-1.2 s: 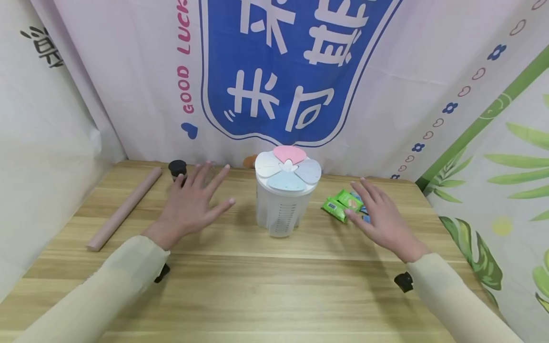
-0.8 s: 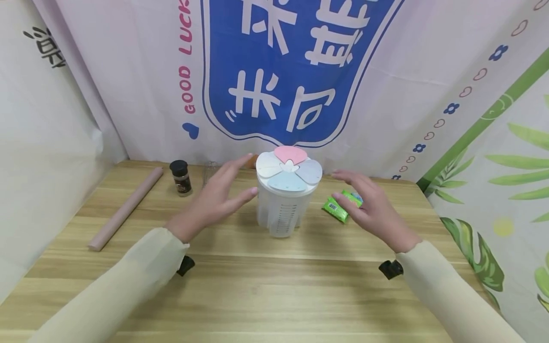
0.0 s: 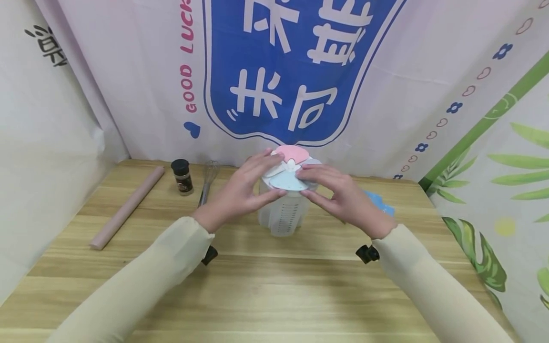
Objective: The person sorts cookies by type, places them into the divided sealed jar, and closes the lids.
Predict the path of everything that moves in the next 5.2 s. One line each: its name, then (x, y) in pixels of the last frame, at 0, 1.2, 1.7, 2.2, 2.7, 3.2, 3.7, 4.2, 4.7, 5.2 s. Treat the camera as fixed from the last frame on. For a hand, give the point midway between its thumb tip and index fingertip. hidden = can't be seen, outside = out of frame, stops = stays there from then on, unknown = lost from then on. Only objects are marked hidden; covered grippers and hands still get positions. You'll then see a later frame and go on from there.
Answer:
right hand: (292, 187) (294, 187) (295, 183) (296, 175) (300, 168) (300, 163) (301, 160) (301, 160) (324, 162) (327, 193)

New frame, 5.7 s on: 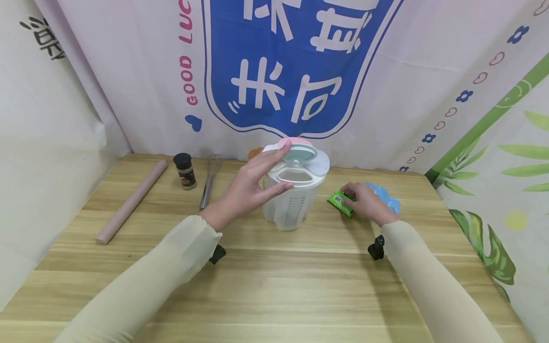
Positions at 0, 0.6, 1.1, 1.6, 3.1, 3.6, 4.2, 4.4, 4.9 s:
green cookie packet: (341, 203) (341, 204) (342, 205) (344, 206) (350, 183) (354, 162) (326, 157) (317, 159) (303, 162)
right hand: (333, 196) (331, 197) (331, 197) (332, 199) (341, 176) (346, 157) (320, 148) (314, 149) (303, 156)

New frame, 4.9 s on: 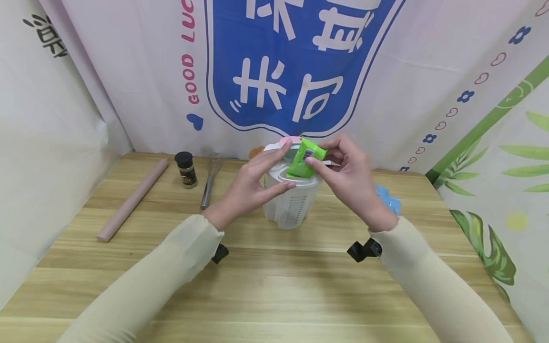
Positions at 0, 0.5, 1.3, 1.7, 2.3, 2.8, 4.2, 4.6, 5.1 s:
green cookie packet: (306, 159) (299, 170) (292, 213) stops
right hand: (305, 155) (296, 171) (292, 180) (292, 180) (327, 161) (347, 167) (347, 190) (348, 188) (352, 188)

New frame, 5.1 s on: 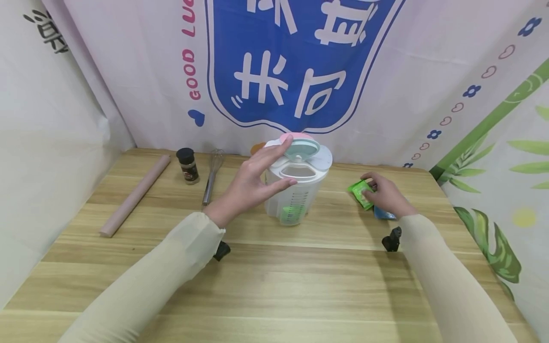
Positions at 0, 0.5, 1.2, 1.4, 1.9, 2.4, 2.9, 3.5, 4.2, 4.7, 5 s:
green cookie packet: (362, 193) (365, 192) (364, 164) (361, 157) (336, 148) (315, 151) (302, 163) (294, 174) (296, 199) stops
right hand: (354, 185) (361, 183) (363, 160) (361, 152) (341, 142) (319, 145) (303, 163) (296, 176) (296, 176) (306, 164) (316, 142)

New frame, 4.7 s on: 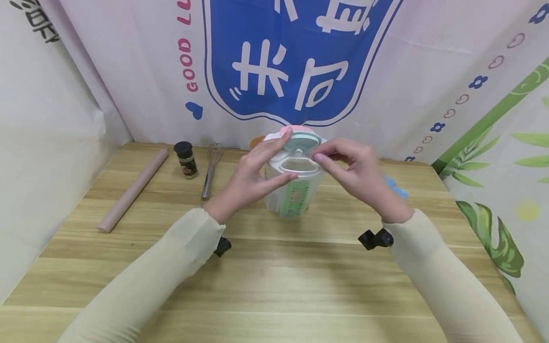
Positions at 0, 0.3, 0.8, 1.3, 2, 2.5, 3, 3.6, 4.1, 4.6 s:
left hand: (285, 154) (287, 154) (286, 153) (280, 142) (283, 142) (282, 153) (281, 162) (282, 164) (283, 164) (252, 143)
right hand: (307, 159) (317, 136) (307, 138) (307, 142) (308, 146) (307, 159) (306, 169) (306, 174) (305, 172) (339, 145)

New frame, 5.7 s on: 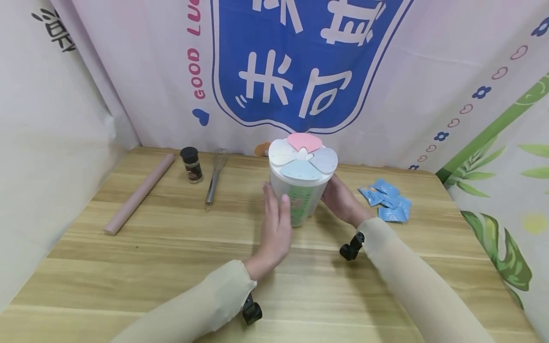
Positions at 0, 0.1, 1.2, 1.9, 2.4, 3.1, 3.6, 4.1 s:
left hand: (267, 188) (266, 186) (260, 160) (263, 162) (258, 140) (290, 175) stops
right hand: (313, 165) (314, 166) (319, 199) (318, 207) (329, 193) (310, 182) stops

